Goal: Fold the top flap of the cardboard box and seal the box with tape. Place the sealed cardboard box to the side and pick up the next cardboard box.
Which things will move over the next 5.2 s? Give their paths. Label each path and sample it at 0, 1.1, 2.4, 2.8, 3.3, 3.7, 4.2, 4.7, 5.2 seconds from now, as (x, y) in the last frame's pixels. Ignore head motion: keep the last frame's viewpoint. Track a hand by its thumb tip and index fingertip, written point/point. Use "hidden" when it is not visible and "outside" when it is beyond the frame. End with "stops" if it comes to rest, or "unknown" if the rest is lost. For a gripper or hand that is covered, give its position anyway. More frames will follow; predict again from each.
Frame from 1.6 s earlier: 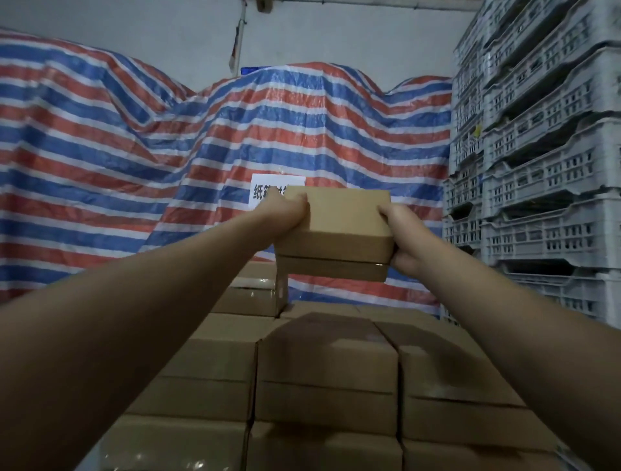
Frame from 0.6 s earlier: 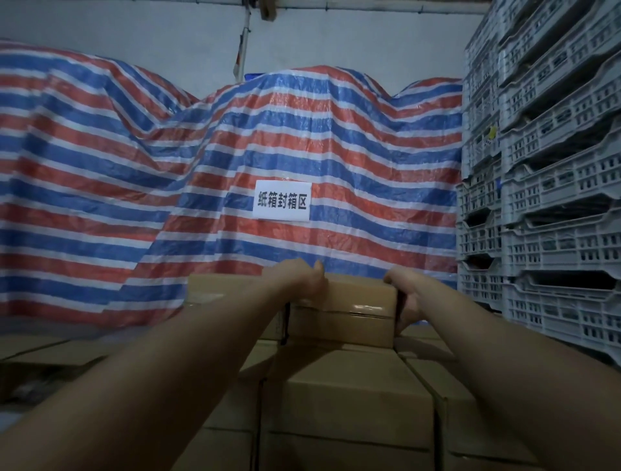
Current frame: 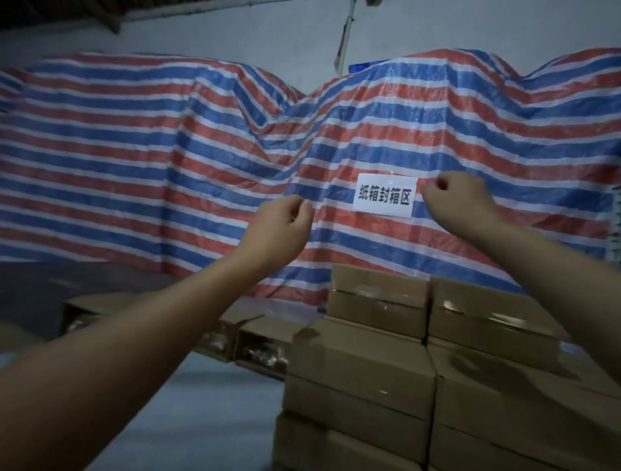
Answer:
brown cardboard box: (97, 315) (95, 314) (123, 359) hidden outside hidden hidden hidden hidden
left hand: (307, 198)/(309, 223) (83, 325)/(76, 318) (120, 204)/(142, 204) (328, 224)/(367, 271) (419, 433)/(452, 468) (405, 449)/(440, 465) (393, 447)/(435, 461) (396, 454)/(413, 423) outside/(390, 430)
right hand: (428, 182)/(434, 206) (99, 321)/(110, 319) (255, 254)/(266, 257) (496, 339)/(462, 343) outside (608, 462)/outside outside outside outside

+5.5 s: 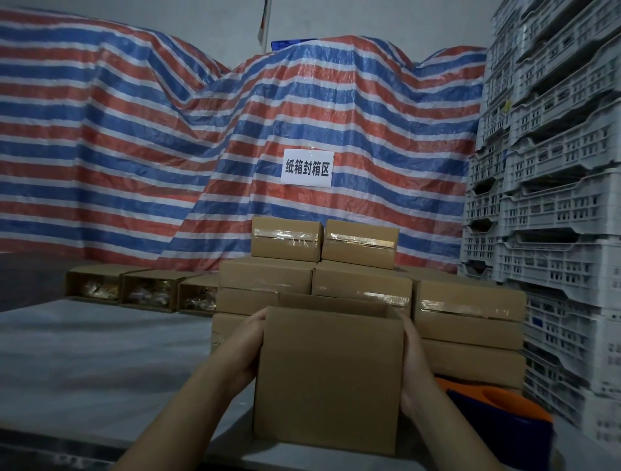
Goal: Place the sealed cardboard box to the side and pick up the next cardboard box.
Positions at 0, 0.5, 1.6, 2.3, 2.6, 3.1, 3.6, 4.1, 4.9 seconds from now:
brown cardboard box: (329, 376) (327, 375) (327, 377) (326, 381) (326, 383) (326, 385) (327, 388) stops
orange and blue tape dispenser: (497, 421) (497, 421) (497, 421) (497, 421) (497, 421) (497, 421) (497, 421) (497, 421) (483, 428)
left hand: (289, 317)/(299, 322) (286, 311)/(298, 312) (280, 312)/(293, 324) (280, 308)/(289, 320) (279, 317)/(288, 325) (277, 324)/(279, 303) (274, 319)/(291, 322) (299, 310)/(302, 326) (366, 343)/(354, 321)
right hand: (399, 307)/(364, 329) (395, 307)/(361, 322) (370, 327)/(361, 324) (375, 321)/(362, 321) (380, 322)/(368, 319) (367, 336)/(362, 316) (371, 337)/(360, 313) (373, 333)/(356, 335) (448, 398)/(477, 410)

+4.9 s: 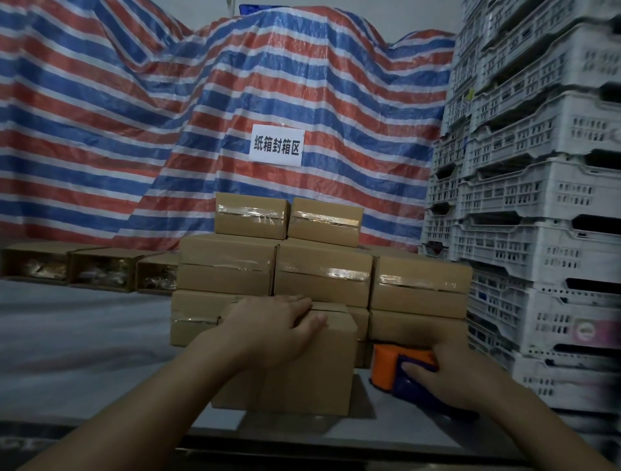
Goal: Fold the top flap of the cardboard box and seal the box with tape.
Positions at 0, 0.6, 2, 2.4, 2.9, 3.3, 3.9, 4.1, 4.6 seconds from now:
orange and blue tape dispenser: (422, 382) (417, 319) (315, 267) (348, 266) (331, 276) (317, 285) stops
left hand: (325, 314)/(316, 295) (302, 271)/(307, 284) (257, 270)/(262, 273) unknown
right hand: (399, 362)/(423, 371) (421, 275)/(427, 324) (294, 223)/(300, 249) (321, 230)/(320, 242) unknown

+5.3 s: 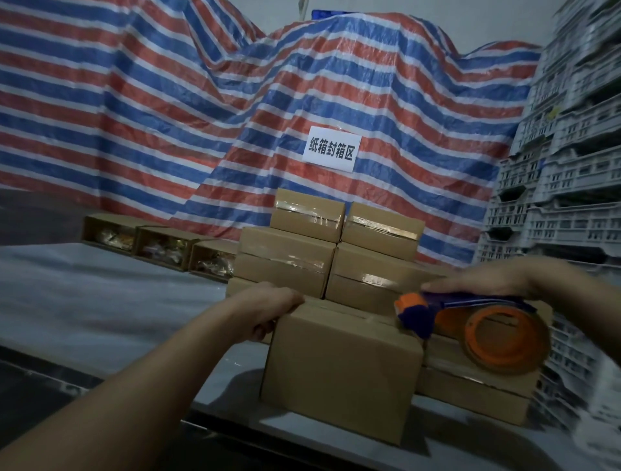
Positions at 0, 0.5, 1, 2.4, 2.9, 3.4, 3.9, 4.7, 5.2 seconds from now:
brown cardboard box: (343, 369) (340, 366) (342, 371) (341, 368) (341, 370) (342, 370) (341, 369) (339, 365) (373, 352)
orange and blue tape dispenser: (475, 328) (501, 338) (525, 351) (561, 426) (566, 402) (539, 433) (605, 444) stops
left hand: (303, 296)/(291, 311) (291, 270)/(283, 301) (413, 365)/(387, 321) (431, 377)/(418, 324) (432, 378)/(419, 323) (430, 378)/(418, 322) (433, 380)/(420, 324) (328, 276)/(311, 248) (332, 322)/(324, 289)
right hand: (418, 285)/(431, 306) (418, 292)/(437, 313) (438, 294)/(454, 328) (461, 372)/(516, 387) (514, 338)/(514, 396) (504, 400)/(535, 431) (425, 239)/(404, 248) (437, 323)/(416, 309) (412, 359)/(431, 307)

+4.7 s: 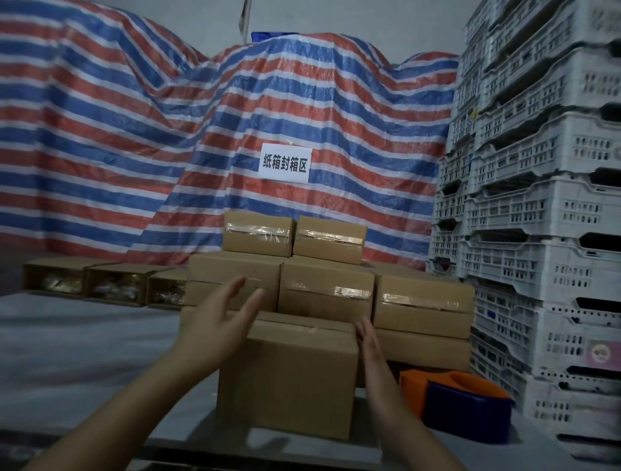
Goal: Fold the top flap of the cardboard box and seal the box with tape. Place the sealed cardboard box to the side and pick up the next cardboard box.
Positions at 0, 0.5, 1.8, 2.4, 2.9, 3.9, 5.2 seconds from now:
brown cardboard box: (287, 375) (307, 357) (413, 233) (401, 249) stops
brown cardboard box: (169, 288) (169, 288) (169, 288) (169, 288) (169, 288) (169, 288) (153, 284)
left hand: (261, 295)/(250, 269) (265, 337)/(261, 306) (400, 235)/(385, 218) (382, 235)/(370, 233) (353, 189)/(342, 202) (72, 267)/(74, 298) (102, 276)/(103, 284)
right hand: (366, 320)/(356, 310) (340, 358)/(364, 306) (428, 213)/(425, 227) (418, 230)/(414, 245) (406, 190)/(408, 207) (110, 218)/(125, 222) (152, 266)/(156, 258)

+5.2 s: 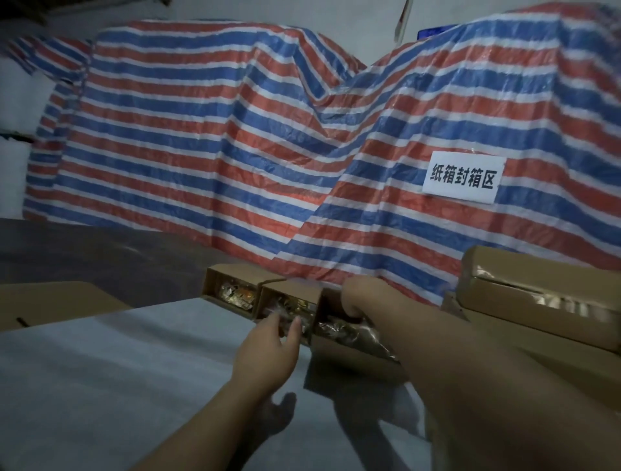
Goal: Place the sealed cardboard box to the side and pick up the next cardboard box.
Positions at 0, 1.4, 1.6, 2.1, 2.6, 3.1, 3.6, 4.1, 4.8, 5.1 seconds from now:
left hand: (301, 318)/(296, 325) outside outside outside outside outside outside outside outside outside
right hand: (345, 305)/(348, 293) outside outside unknown

